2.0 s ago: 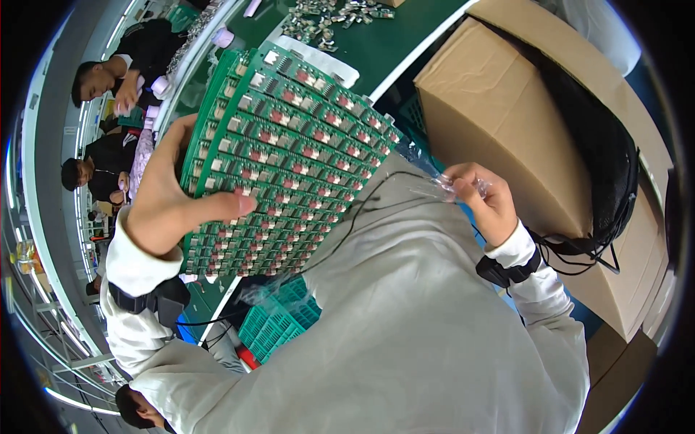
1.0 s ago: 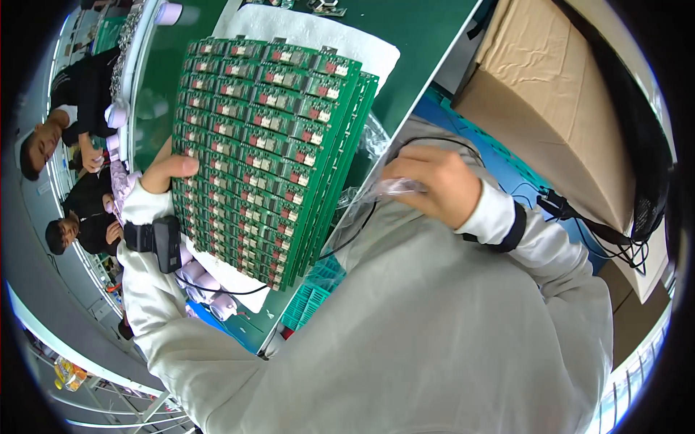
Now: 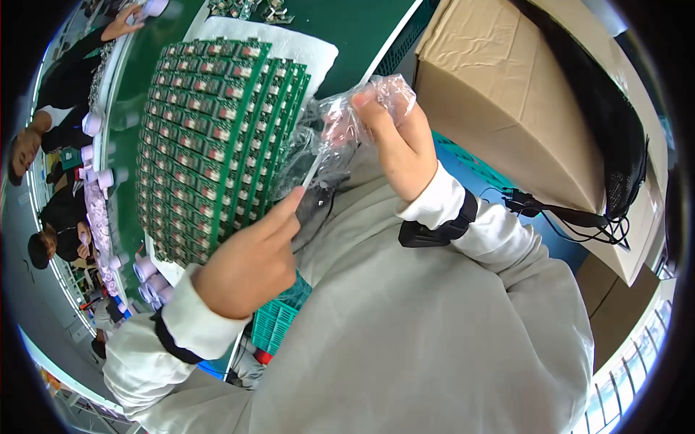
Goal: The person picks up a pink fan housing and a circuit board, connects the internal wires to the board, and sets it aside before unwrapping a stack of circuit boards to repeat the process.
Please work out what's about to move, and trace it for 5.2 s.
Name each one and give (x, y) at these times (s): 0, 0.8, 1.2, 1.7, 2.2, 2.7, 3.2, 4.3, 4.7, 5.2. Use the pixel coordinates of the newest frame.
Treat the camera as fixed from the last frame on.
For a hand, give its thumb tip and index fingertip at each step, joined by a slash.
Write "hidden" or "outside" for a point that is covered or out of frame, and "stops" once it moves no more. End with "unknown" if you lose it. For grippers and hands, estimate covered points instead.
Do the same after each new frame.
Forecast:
stack of green circuit board panels: (212, 146) (201, 150) (248, 143) (257, 139) (258, 159) stops
clear plastic wrap: (342, 130) (415, 79) outside hidden (501, 335) (384, 202) (456, 148) (364, 132) hidden hidden
left hand: (270, 260)/(266, 243) (259, 253)/(241, 261) (271, 272)/(266, 255) (269, 268)/(269, 252) (399, 321)/(350, 255) (377, 212)/(393, 198) (358, 226)/(362, 214) (351, 206)/(352, 196) (357, 208)/(358, 197) (356, 215)/(355, 201)
right hand: (358, 104)/(350, 110) (455, 20)/(436, 14) outside unknown

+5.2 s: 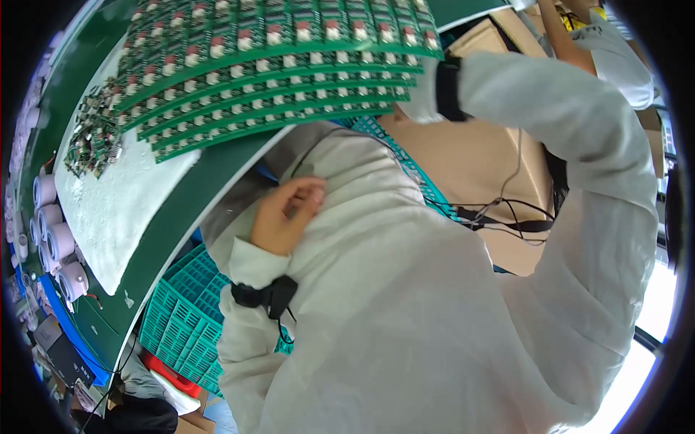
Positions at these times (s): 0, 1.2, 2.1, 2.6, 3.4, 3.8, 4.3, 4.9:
stack of green circuit board panels: (271, 60) (280, 28) (287, 42) (301, 29) (339, 41) (337, 44) (338, 49) (328, 52)
round pink fan head: hidden (77, 284) (77, 284) (77, 284) (77, 284) (72, 277) (81, 336) (85, 345)
round pink fan head: hidden (60, 243) (60, 243) (60, 243) (60, 243) (68, 243) (71, 318) (71, 322)
left hand: (322, 202)/(324, 186) (203, 110)/(150, 79) (204, 136)/(147, 94) (222, 51)/(184, 68) (71, 217)/(53, 211) (81, 235)/(63, 242) (78, 312)/(68, 320) (64, 189)/(47, 171)
right hand: (387, 159)/(385, 144) outside (437, 32)/(415, 36) (440, 29)/(406, 42) (436, 20)/(411, 41) (426, 20)/(409, 43) (424, 18)/(391, 42) (436, 42)/(408, 49)

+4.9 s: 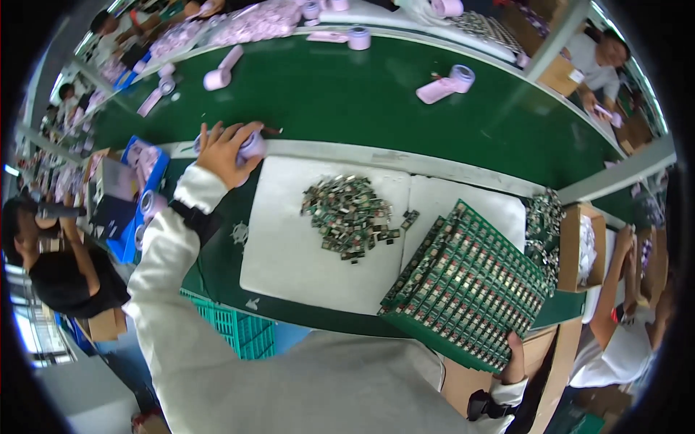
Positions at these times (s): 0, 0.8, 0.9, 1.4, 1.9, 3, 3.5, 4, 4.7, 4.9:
stack of green circuit board panels: (469, 284) (474, 287) (477, 289) (478, 285) (480, 282) (474, 282) (238, 281) (191, 273) (194, 267) (189, 266)
round pink fan head: (236, 171) (175, 194) stops
round pink fan head: (204, 144) (166, 171) stops
round pink fan head: (251, 144) (187, 166) stops
bunch of small pink plastic parts: (180, 208) (180, 208) (180, 208) (166, 223) hidden (164, 236) (164, 236) hidden hidden hidden
thin green strip: (202, 280) (202, 280) (229, 240) hidden hidden (177, 277) hidden hidden hidden hidden
left hand: (256, 157)/(256, 123) (220, 207)/(217, 187) (225, 233)/(224, 218) (194, 246)/(194, 231) (207, 196)/(204, 176) (452, 280)/(416, 267) (184, 308)/(211, 285) (166, 309)/(179, 291) (159, 304)/(174, 285) (158, 306)/(172, 284)
right hand: (511, 334)/(501, 316) (527, 331)/(506, 317) (528, 333)/(508, 318) (533, 326)/(515, 311) (531, 325)/(513, 310) (517, 331)/(508, 304) (274, 250)/(280, 220) (182, 233)/(198, 234) (289, 150)/(275, 128) (354, 174)/(332, 151)

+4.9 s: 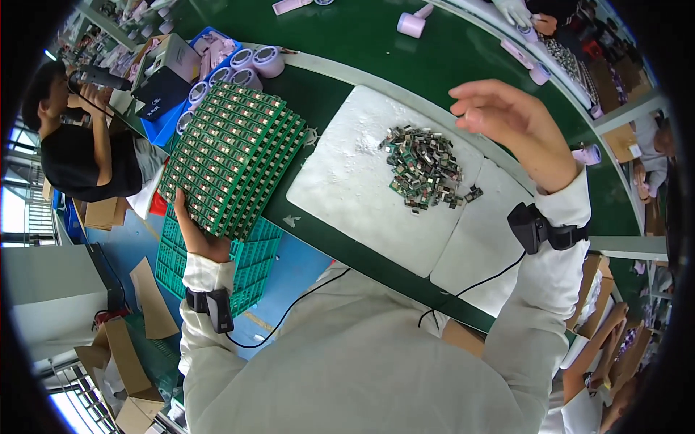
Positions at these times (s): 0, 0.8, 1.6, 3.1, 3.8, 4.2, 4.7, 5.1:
pink fan housing with handle: (414, 22) (414, 22) (414, 22) (510, 232) (513, 216) (506, 224) (492, 217) (490, 220)
small green circuit board: hidden hidden hidden (492, 207) (481, 229) (478, 211) (479, 199) (477, 207)
left hand: (180, 189)/(203, 172) (228, 182)/(205, 143) (401, 235)/(414, 217) (483, 217)/(489, 207) (475, 245)/(486, 224) (475, 224)/(482, 205) (478, 209)/(485, 191) (476, 214)/(484, 200)
right hand: (472, 116)/(452, 91) (512, 165)/(494, 146) (447, 44)/(460, 50) (504, 229)/(507, 215) (494, 225)/(493, 214) (496, 222)/(497, 212) (491, 212)/(486, 204) (488, 216)/(486, 206)

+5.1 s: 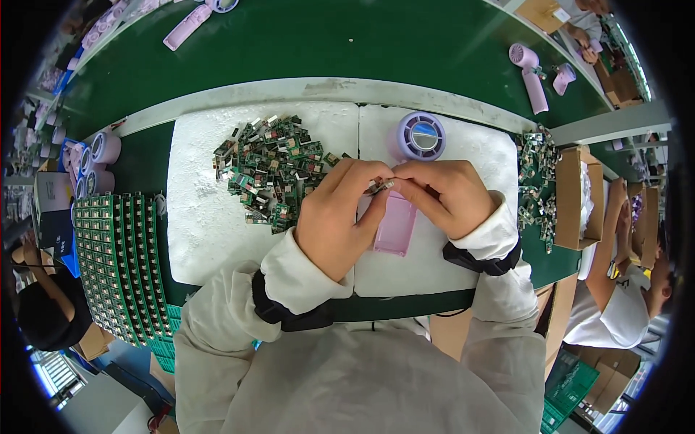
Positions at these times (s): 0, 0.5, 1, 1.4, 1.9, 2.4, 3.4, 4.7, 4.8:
pink fan housing with handle: (402, 201) (404, 197) (412, 187) (406, 193) (408, 191) (415, 192) (395, 206) stops
small green circuit board: (379, 186) (369, 179) (356, 170) (360, 178) (360, 189) (362, 164) (380, 171) (383, 165) (383, 166)
left hand: (382, 195)/(384, 173) (378, 191)/(376, 166) (372, 186)/(370, 160) (375, 191)/(365, 166) (374, 195)/(367, 174) (366, 179)/(370, 149) (372, 190)/(385, 161) (373, 186)/(382, 154) (373, 186)/(382, 154)
right hand: (403, 186)/(394, 175) (397, 196)/(389, 181) (405, 179)/(398, 168) (400, 183)/(395, 173) (401, 179)/(399, 170) (401, 180)/(402, 169) (408, 186)/(410, 178) (412, 179)/(403, 163) (412, 181)/(402, 164)

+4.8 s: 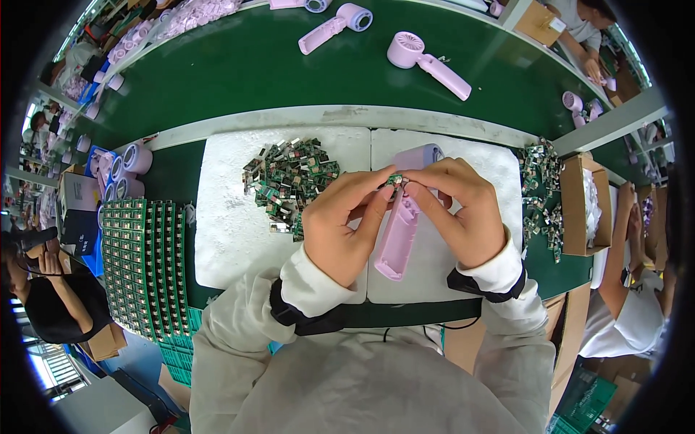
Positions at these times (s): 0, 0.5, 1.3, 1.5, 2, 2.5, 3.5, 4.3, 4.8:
pink fan housing with handle: (405, 215) (405, 216) (406, 219) (407, 215) (447, 97) (311, 39) (373, 55) stops
pink fan housing with handle: (337, 26) (337, 26) (337, 26) (337, 26) (337, 26) (337, 26) (394, 46) (436, 251) (438, 222)
small green circuit board: (395, 180) (400, 183) (403, 189) (406, 187) (472, 70) (435, 59) (382, 49) stops
small green circuit board: hidden hidden hidden hidden hidden hidden hidden (400, 188) (428, 263)
left hand: (386, 197)/(393, 168) (386, 199)/(399, 172) (387, 212)/(403, 184) (388, 209)/(403, 180) (369, 202)/(369, 187) (399, 212)/(402, 200) (403, 209)/(413, 191) (402, 208)/(406, 178) (419, 272)/(436, 258)
right hand: (420, 191)/(411, 177) (422, 192)/(417, 177) (412, 204)/(414, 197) (414, 204)/(416, 198) (455, 84)/(453, 89) (314, 22)/(319, 31) (440, 86)/(456, 95) (429, 211)/(427, 200) (417, 209)/(416, 198)

